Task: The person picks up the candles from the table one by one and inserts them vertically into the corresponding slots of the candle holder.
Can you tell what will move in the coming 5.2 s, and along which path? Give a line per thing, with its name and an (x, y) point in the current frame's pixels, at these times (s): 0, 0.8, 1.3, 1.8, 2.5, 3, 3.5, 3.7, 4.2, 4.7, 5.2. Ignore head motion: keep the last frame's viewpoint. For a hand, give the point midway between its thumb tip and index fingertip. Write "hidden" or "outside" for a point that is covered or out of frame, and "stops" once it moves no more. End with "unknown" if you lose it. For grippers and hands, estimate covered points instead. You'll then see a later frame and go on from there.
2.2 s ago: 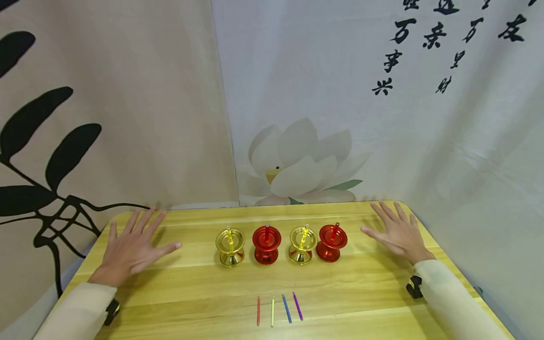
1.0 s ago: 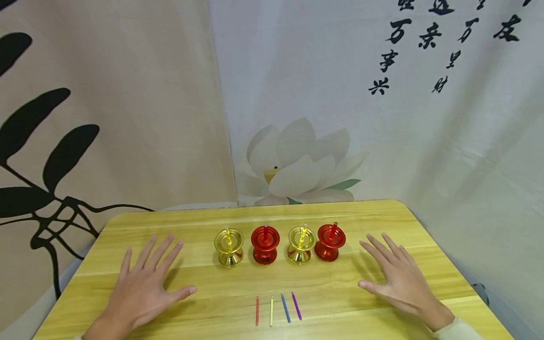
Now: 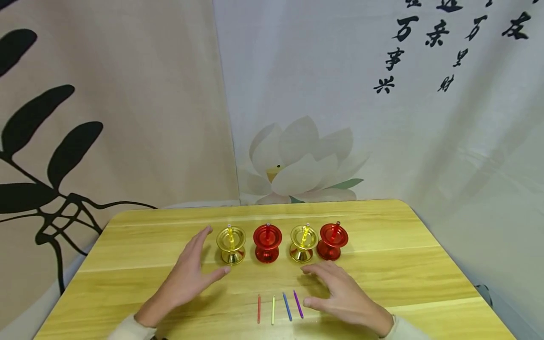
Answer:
red candle: (259, 309) (259, 309) (258, 305) (259, 308) (255, 311) (253, 296) (249, 277) (247, 270) (236, 250) (231, 225) (229, 218)
left hand: (214, 245) (228, 239) stops
right hand: (297, 284) (257, 304) (252, 307) (254, 311) (256, 313) (254, 301) (247, 283) (244, 275) (232, 253) (224, 229) (222, 222)

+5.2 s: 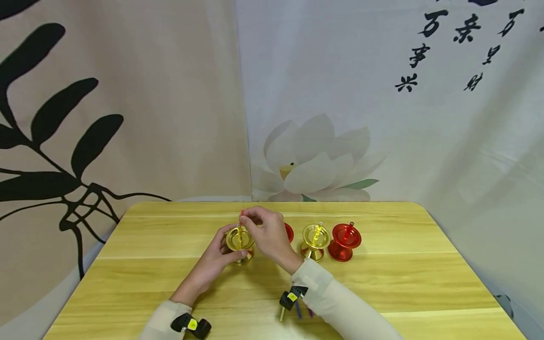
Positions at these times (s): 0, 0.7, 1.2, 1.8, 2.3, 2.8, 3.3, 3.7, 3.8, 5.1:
left hand: (237, 237) (237, 237) (237, 237) (237, 237) (237, 237) (237, 237) (237, 237) (237, 237) (237, 237) (267, 250)
right hand: (235, 218) (233, 220) (233, 219) (233, 219) (233, 219) (233, 219) (233, 220) (241, 222) (245, 224) (278, 305)

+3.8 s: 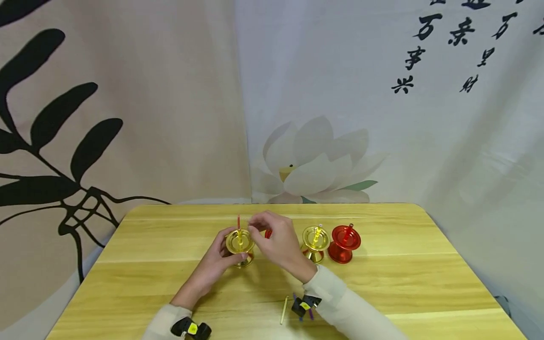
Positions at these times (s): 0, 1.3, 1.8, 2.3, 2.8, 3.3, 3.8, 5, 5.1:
pale yellow candle: (284, 311) (284, 310) (284, 307) (285, 309) (283, 311) (291, 275) (290, 242) (282, 215) (282, 214)
left hand: (237, 240) (266, 253) (274, 235) (278, 233) stops
right hand: (245, 226) (278, 307) (278, 312) (284, 316) (286, 316) (292, 284) (286, 249) (276, 217) (276, 217)

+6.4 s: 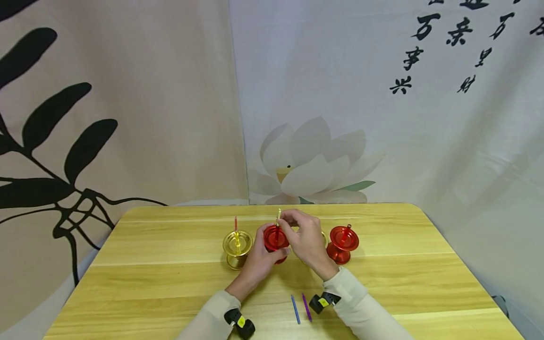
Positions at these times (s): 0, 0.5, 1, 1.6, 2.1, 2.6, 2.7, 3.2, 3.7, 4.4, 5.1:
blue candle: (296, 309) (296, 309) (296, 309) (296, 309) (295, 309) (294, 306) (295, 306) (296, 322) (309, 309) (323, 260) (323, 219)
left hand: (277, 236) (277, 236) (275, 237) (272, 252) (287, 264) (304, 245) (305, 243) (307, 237) stops
right hand: (273, 219) (273, 220) (274, 221) (288, 245) (289, 299) (289, 311) (290, 312) (297, 325) (308, 315) (320, 266) (315, 222)

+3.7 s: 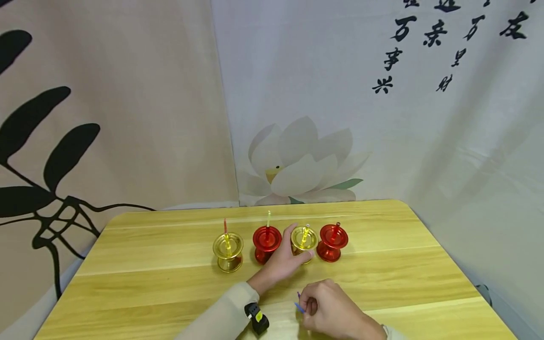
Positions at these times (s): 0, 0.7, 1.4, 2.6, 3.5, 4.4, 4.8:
blue candle: (301, 308) (314, 258) (312, 218) (308, 216) stops
right hand: (300, 314) (310, 265) (305, 221) (300, 218) (308, 232) (299, 308) (306, 308)

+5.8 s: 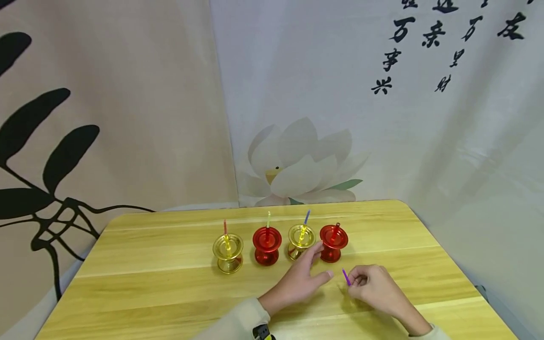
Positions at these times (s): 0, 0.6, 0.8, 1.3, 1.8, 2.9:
purple candle: (347, 279) (354, 252) (351, 241) (348, 224) (345, 214) (342, 216)
left hand: (323, 254) (327, 240) (328, 237) (328, 232) stops
right hand: (344, 289) (348, 261) (344, 249) (340, 230) (339, 216) (337, 218)

